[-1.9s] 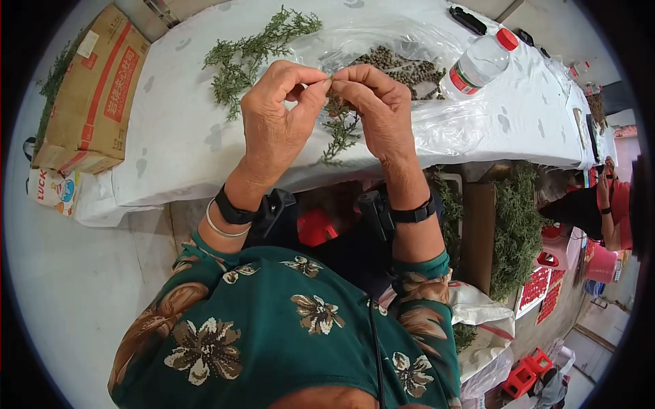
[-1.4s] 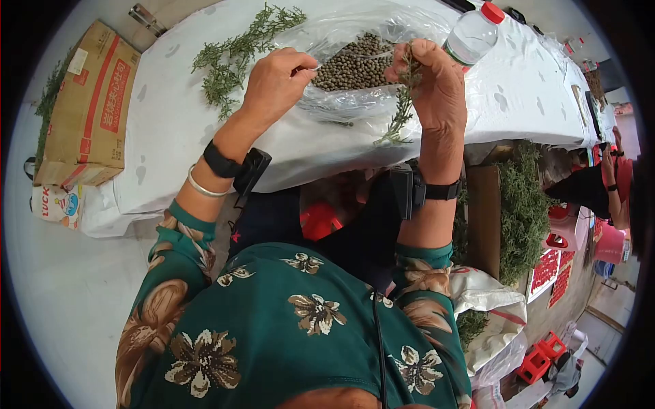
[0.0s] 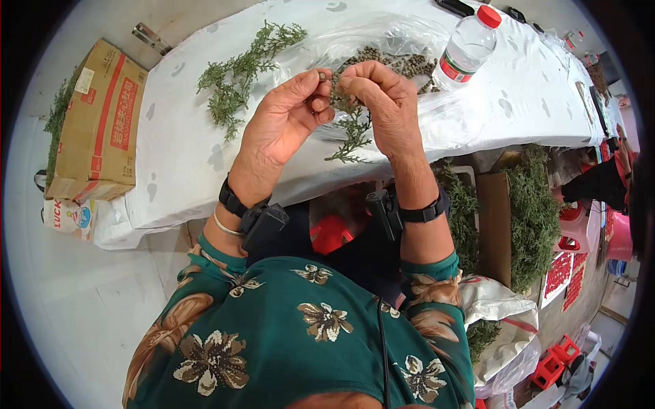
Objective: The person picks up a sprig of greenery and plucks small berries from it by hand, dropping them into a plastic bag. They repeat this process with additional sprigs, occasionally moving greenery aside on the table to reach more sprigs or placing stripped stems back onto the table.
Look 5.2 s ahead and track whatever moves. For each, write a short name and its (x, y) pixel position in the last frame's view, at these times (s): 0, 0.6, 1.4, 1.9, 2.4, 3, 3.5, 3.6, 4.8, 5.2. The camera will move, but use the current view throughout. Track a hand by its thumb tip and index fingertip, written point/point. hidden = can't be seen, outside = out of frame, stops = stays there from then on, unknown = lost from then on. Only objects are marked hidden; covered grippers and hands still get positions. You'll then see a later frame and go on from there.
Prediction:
left hand: (310, 75)/(325, 75) (300, 74)/(312, 72) (308, 78)/(321, 74) (304, 85)/(314, 76) (310, 87)/(315, 79) (310, 91)/(314, 82) (308, 91)/(316, 82) (307, 92)/(315, 83) (310, 92)/(318, 85) (315, 93)/(321, 87)
right hand: (351, 81)/(344, 83) (349, 84)/(342, 86) (349, 83)/(342, 86) (341, 87)/(333, 88) (340, 87)/(334, 90) (338, 89)/(332, 92) (340, 92)/(335, 93) stops

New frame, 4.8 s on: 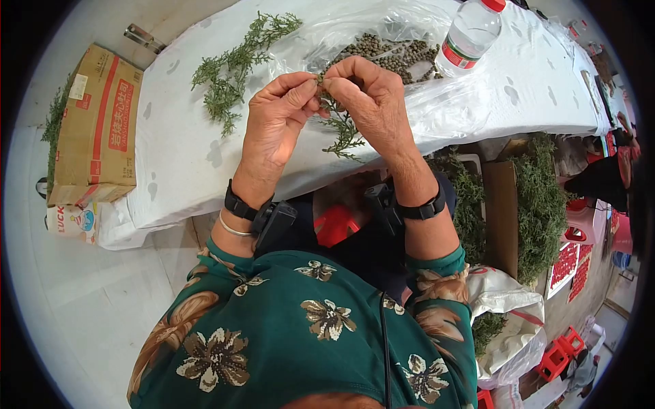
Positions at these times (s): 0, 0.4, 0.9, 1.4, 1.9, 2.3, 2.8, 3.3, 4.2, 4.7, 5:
green cypress sprig: (341, 123) (342, 124) (325, 120) (288, 120) (219, 152) (286, 130) (304, 138) (304, 138) (311, 140) stops
left hand: (304, 83)/(312, 75) (309, 84)/(316, 77) (304, 86)/(306, 72) (290, 133)/(286, 112) (220, 162)/(219, 148) (284, 144)/(284, 130) (258, 104)/(267, 93) unknown
right hand: (332, 80)/(332, 84) (335, 83)/(332, 86) (323, 83)/(323, 85) (302, 70)/(296, 71) (245, 109)/(241, 101) (279, 95)/(276, 93) (293, 101)/(284, 102) (291, 104)/(286, 106) (301, 105)/(297, 109) (304, 106)/(300, 111) (304, 108)/(302, 112)

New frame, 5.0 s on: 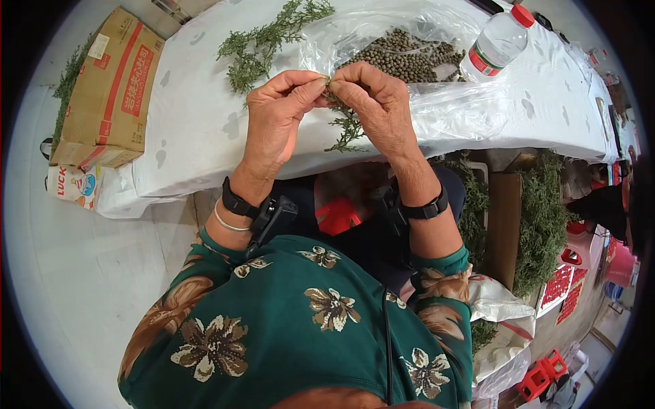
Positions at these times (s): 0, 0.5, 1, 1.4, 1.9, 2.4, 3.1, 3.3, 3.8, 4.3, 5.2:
green cypress sprig: (345, 120) (325, 116) (182, 88) (171, 103) (162, 117) stops
green cypress sprig: hidden hidden hidden hidden (239, 37) (230, 17) (251, 99) (227, 101) (243, 92) (302, 90) (345, 99)
left hand: (313, 82)/(320, 75) (296, 83)/(296, 70) (175, 106)/(174, 97) (165, 93)/(150, 81) (235, 43)/(230, 31) (221, 34)/(219, 17) (242, 102)/(258, 92) (221, 104)/(233, 93) (234, 112)/(244, 100) (302, 126)/(303, 108) (316, 61)/(321, 52)
right hand: (339, 84)/(335, 89) (324, 76)/(321, 81) (311, 63)/(308, 57) (323, 67)/(319, 61) (345, 67)/(339, 62) (333, 81)/(332, 75) (269, 88)/(262, 58) (275, 76)/(281, 50) (264, 58)/(265, 51) (316, 55)/(309, 49) (342, 59)/(333, 58)

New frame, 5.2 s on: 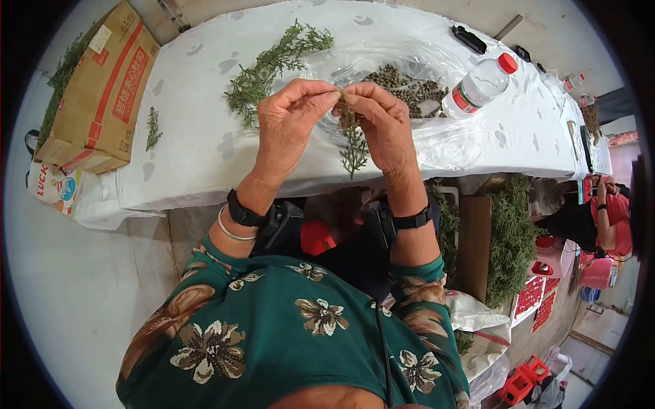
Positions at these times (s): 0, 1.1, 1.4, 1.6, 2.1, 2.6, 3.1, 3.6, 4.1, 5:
green cypress sprig: (352, 136) (429, 143) (422, 146) (409, 146) (396, 148) (398, 150) (392, 146) stops
left hand: (332, 98)/(336, 91) (360, 117)/(360, 112) (353, 91)/(356, 90) (362, 86)/(370, 85) (363, 91)/(373, 88) (362, 93)/(371, 89) (365, 98)/(372, 93) (364, 96)/(370, 93) (366, 98)/(372, 94) (370, 98)/(377, 94)
right hand: (353, 99)/(345, 97) (448, 105)/(441, 96) (432, 104)/(425, 99) (415, 102)/(408, 99) (397, 104)/(390, 102) (398, 104)/(390, 103) (396, 105)/(389, 107) (394, 107)/(389, 105) (395, 106)/(390, 106) (397, 109)/(394, 106)

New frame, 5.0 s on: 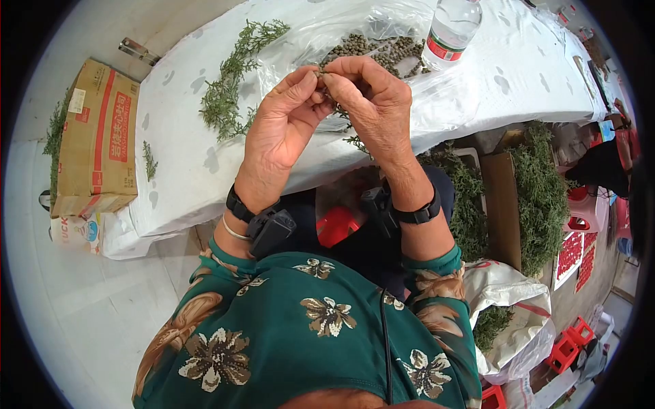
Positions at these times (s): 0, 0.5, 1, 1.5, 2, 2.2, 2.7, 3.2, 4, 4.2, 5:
green cypress sprig: (345, 121) (349, 123) (345, 122) (345, 122) (343, 121) (341, 119) (347, 118) (345, 119) (348, 123) (346, 122) (122, 164)
left hand: (304, 77)/(313, 70) (303, 76)/(312, 70) (307, 78)/(316, 72) (306, 78)/(316, 71) (309, 78)/(318, 72) (308, 79)/(316, 71) (306, 76)/(312, 68) (310, 77)/(317, 70) (305, 81)/(313, 71) (301, 81)/(309, 64) (121, 173)/(110, 172)
right hand: (337, 78)/(335, 76) (342, 78)/(339, 76) (337, 80)/(334, 79) (337, 79)/(335, 80) (336, 79)/(335, 80) (331, 79)/(332, 79) (333, 79)/(331, 76) (339, 80)/(337, 82) (334, 81)/(329, 78) (334, 80)/(330, 77) (268, 87)/(266, 73)

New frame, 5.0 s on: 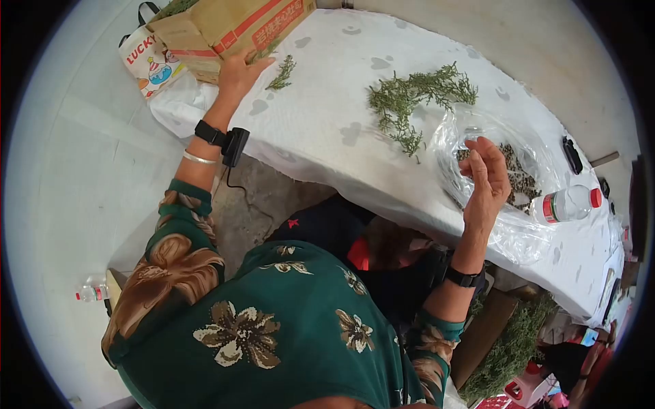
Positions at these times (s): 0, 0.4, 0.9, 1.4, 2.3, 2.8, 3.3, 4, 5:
green cypress sprig: (263, 53) (265, 70) stops
green cypress sprig: (404, 135) (404, 135) (411, 134) (429, 118) (459, 173) (468, 184) (468, 201) (471, 201) (505, 232)
left hand: (265, 60)/(253, 48) (380, 141)/(377, 114) (417, 161)/(421, 145) (423, 129)/(423, 120) (467, 171)/(468, 152) (480, 184)/(475, 165) (483, 185)/(488, 184) (496, 172)/(496, 167) (472, 164)/(474, 160)
right hand: (478, 153)/(480, 139) (482, 156)/(481, 148) (493, 169)/(491, 161) (469, 165)/(463, 157) (473, 174)/(473, 165) (500, 185)/(495, 170) (510, 190)/(501, 175) (498, 187)/(498, 181) (534, 213)/(530, 208)

